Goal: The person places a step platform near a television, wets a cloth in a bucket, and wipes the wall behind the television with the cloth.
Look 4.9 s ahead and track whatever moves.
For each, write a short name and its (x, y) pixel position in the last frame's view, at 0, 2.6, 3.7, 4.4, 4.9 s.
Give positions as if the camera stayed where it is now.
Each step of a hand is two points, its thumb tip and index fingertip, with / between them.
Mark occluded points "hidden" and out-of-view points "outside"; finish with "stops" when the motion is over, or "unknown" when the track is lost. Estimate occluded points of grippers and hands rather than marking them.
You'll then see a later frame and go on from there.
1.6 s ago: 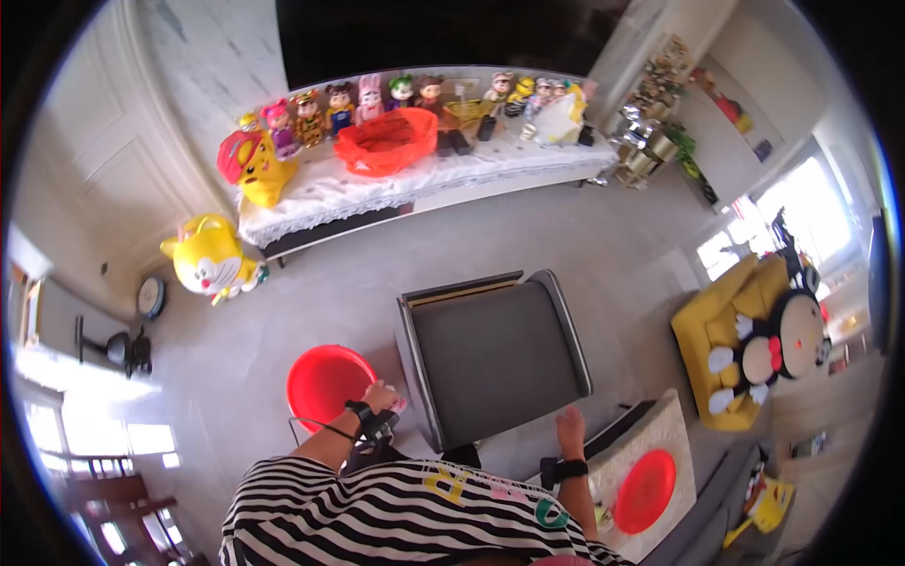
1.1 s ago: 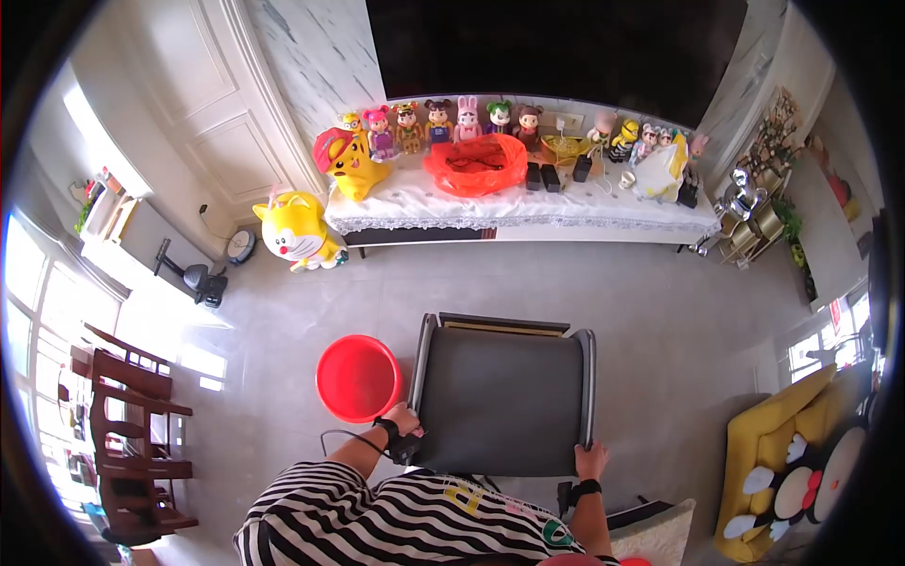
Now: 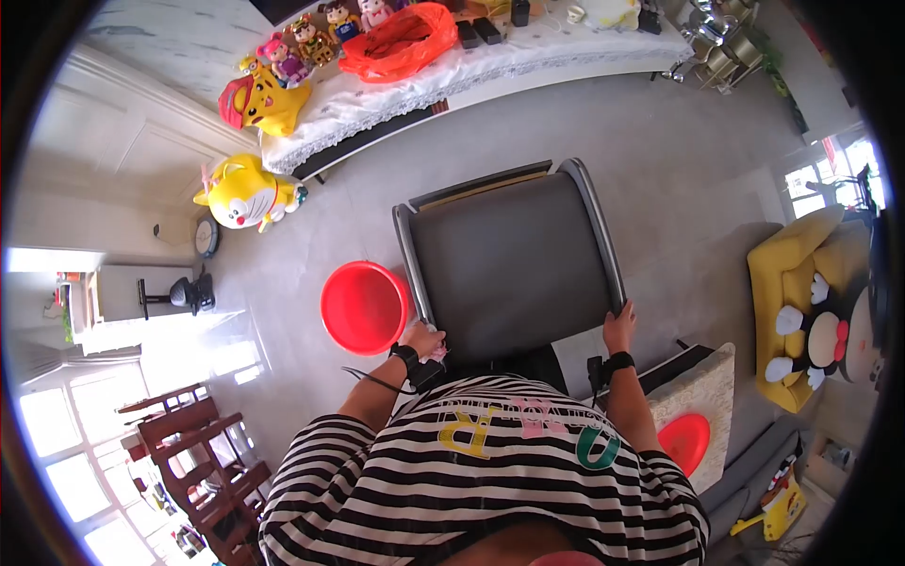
dark gray padded stool: (511, 269) (464, 158) (467, 159) (480, 146) (480, 146)
white cloth with pink trim: (437, 350) hidden (407, 237) (330, 331) (355, 195)
left hand: (441, 329)/(429, 339) (406, 221)/(396, 224) (410, 228)/(395, 229) (333, 317)/(332, 321) (340, 195)/(356, 190)
right hand: (609, 310)/(630, 297) (561, 187)/(566, 183) (553, 152)/(573, 138) (490, 215)/(499, 187) (362, 207)/(363, 185)

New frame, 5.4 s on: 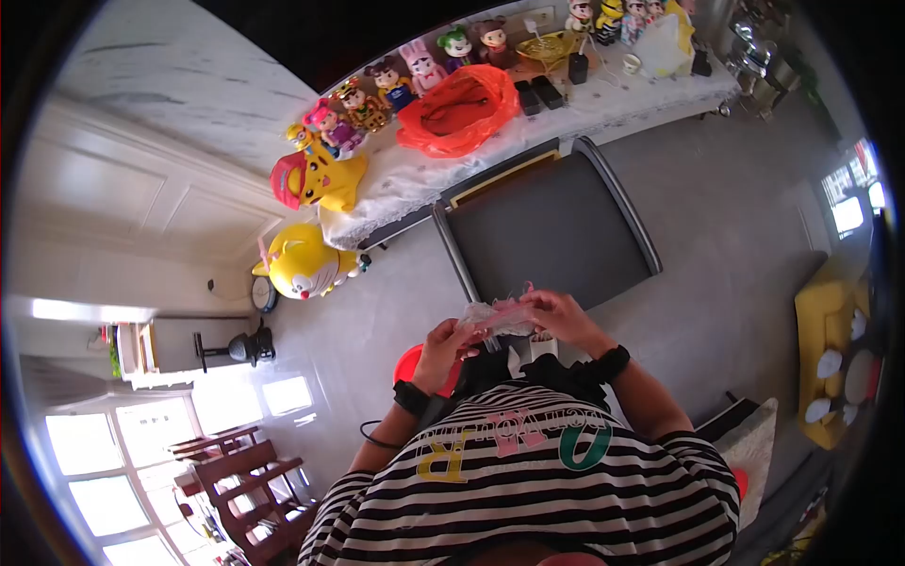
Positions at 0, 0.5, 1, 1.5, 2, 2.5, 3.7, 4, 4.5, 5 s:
dark gray padded stool: (544, 233) (544, 233) (544, 233) (544, 233) (544, 233) (552, 239) (511, 209) (508, 202) (506, 191) (506, 191)
white cloth with pink trim: (496, 317) (483, 236) (462, 216) (489, 208) (442, 170) (412, 243) hidden hidden (365, 230) (476, 180)
left hand: (468, 322)/(475, 324) (457, 215)/(466, 219) (452, 205)/(460, 212) (473, 199)/(481, 207) (440, 178)/(431, 176) (423, 206)/(409, 213) (436, 229)/(431, 243) (439, 225)/(427, 240) (369, 222)/(382, 221) (480, 223)/(497, 195)
right hand: (525, 311)/(523, 303) (514, 269)/(511, 261) (490, 247)/(491, 240) (520, 229)/(520, 224) (520, 218)/(535, 198) (613, 189)/(640, 182) (574, 153)/(590, 158) (576, 153)/(593, 158) (473, 212)/(477, 203) (489, 206)/(488, 192)

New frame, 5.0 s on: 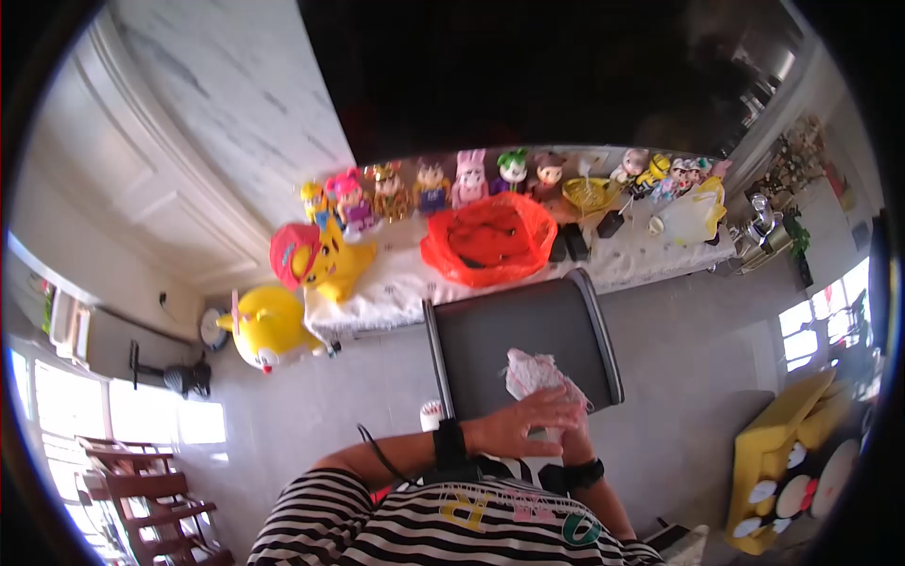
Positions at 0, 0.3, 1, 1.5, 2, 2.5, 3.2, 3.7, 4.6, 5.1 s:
white cloth with pink trim: (539, 379) (619, 401) (550, 374) (484, 388) (477, 397) (429, 385) (405, 371) (398, 392) (608, 527) (654, 422)
left hand: (557, 448)/(574, 422) (576, 437)/(590, 410) (325, 70)/(287, 54) (337, 20)/(336, 19) (338, 20)/(334, 18) (337, 19)/(333, 17) (339, 22)/(334, 23) (341, 22)/(337, 32) (341, 24)/(336, 35) (327, 24)/(317, 46)
right hand: (548, 413)/(546, 392) (637, 405)/(624, 391) (531, 354)/(534, 343) (467, 378)/(476, 365) (467, 401)/(482, 374) (431, 368)/(442, 363) (401, 365)/(411, 358) (377, 393)/(404, 391) (615, 514)/(637, 511) (648, 409)/(646, 413)

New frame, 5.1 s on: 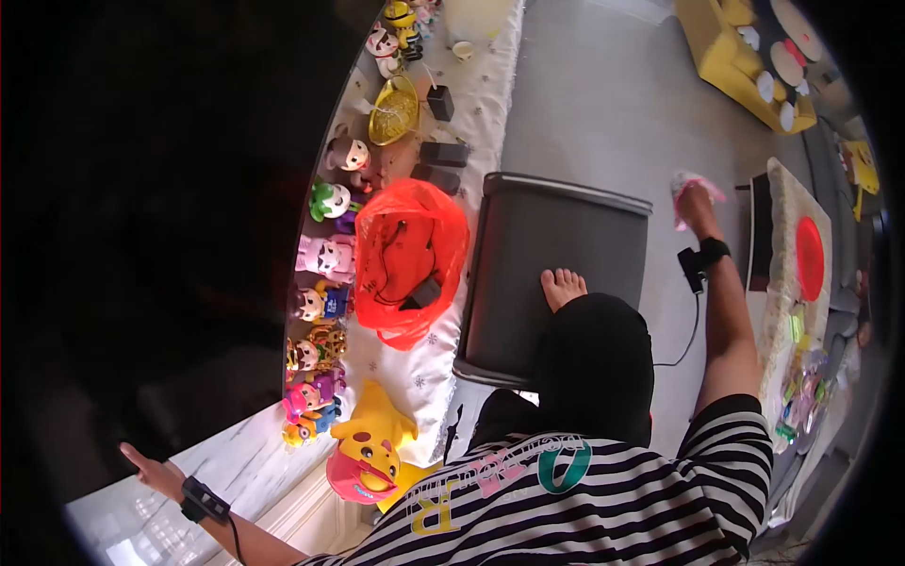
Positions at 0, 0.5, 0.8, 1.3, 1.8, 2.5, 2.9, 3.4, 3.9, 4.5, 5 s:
white cloth with pink trim: (694, 194) (568, 192) (569, 172) (567, 170) (571, 186) (583, 200) (583, 196) (584, 193) (584, 190) outside hidden
left hand: (118, 441)/(143, 447) (134, 483)/(100, 476) (90, 452)/(116, 464) (90, 448)/(114, 455) (90, 451)/(120, 464) (96, 467)/(116, 473) (93, 465)/(114, 470) (99, 478)/(120, 482) (127, 498)/(137, 502) (111, 501)/(144, 516) unknown
right hand: (678, 191)/(680, 194) (579, 195)/(578, 197) (568, 176)/(555, 167) (564, 172)/(551, 164) (574, 194)/(564, 186) (592, 214)/(583, 206) (588, 204)/(581, 197) (588, 199)/(585, 194) (582, 194)/(576, 186) outside unknown

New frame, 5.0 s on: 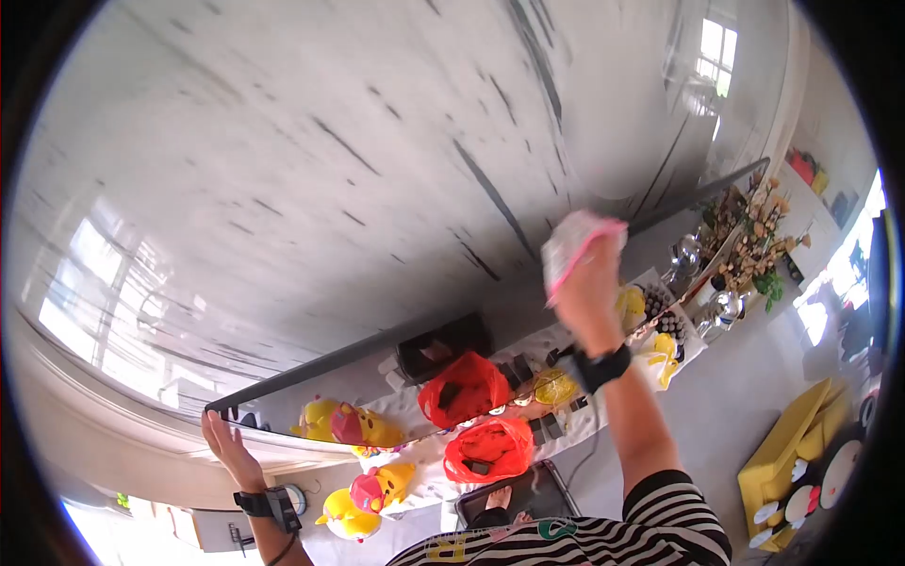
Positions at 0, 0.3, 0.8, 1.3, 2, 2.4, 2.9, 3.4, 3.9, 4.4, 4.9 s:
white cloth with pink trim: (577, 249) (427, 322) (539, 283) (358, 352) (741, 189) (641, 226) (244, 403) (171, 377) hidden (216, 359) hidden
left hand: (210, 413)/(206, 409) (229, 385)/(197, 368) (240, 375)/(245, 374) (242, 379)/(246, 386) (234, 403)/(229, 384) (241, 379)/(244, 372) (289, 516)/(274, 511) outside/(338, 563) (242, 441)/(211, 433) (242, 405)/(202, 411) (242, 407)/(214, 403)
right hand: (555, 246)/(561, 232) (431, 332)/(413, 311) (524, 292)/(511, 260) (359, 375)/(367, 362) (697, 211)/(709, 192) (624, 235)/(621, 206) (240, 407)/(245, 398) (160, 343)/(163, 341) unknown

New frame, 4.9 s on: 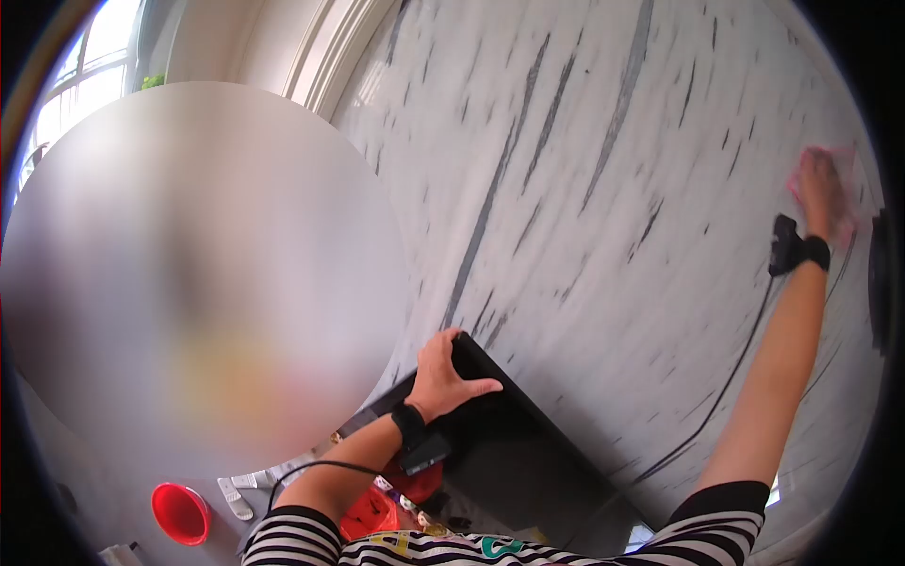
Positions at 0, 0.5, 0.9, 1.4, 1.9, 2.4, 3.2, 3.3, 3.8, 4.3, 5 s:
white cloth with pink trim: (827, 188) (453, 154) (837, 216) (730, 438) (692, 378) (685, 507) (625, 419) (611, 403) (696, 373) (827, 203) (514, 151)
left hand: (495, 381)/(459, 328) (495, 382)/(458, 330) (487, 380)/(455, 334) (486, 378)/(452, 327) (467, 355)/(440, 316) (444, 346)/(429, 307) (497, 378)/(463, 334) (495, 376)/(461, 330) (492, 380)/(458, 331) stops
right hand: (807, 162)/(810, 148) (464, 165)/(464, 136) (814, 209)/(834, 200) (728, 410)/(733, 415) (678, 386)/(693, 372) (693, 495)/(691, 502) (587, 413)/(591, 419) (569, 391)/(571, 398) (714, 339)/(713, 330) (816, 148)/(826, 152) (516, 175)/(515, 151)

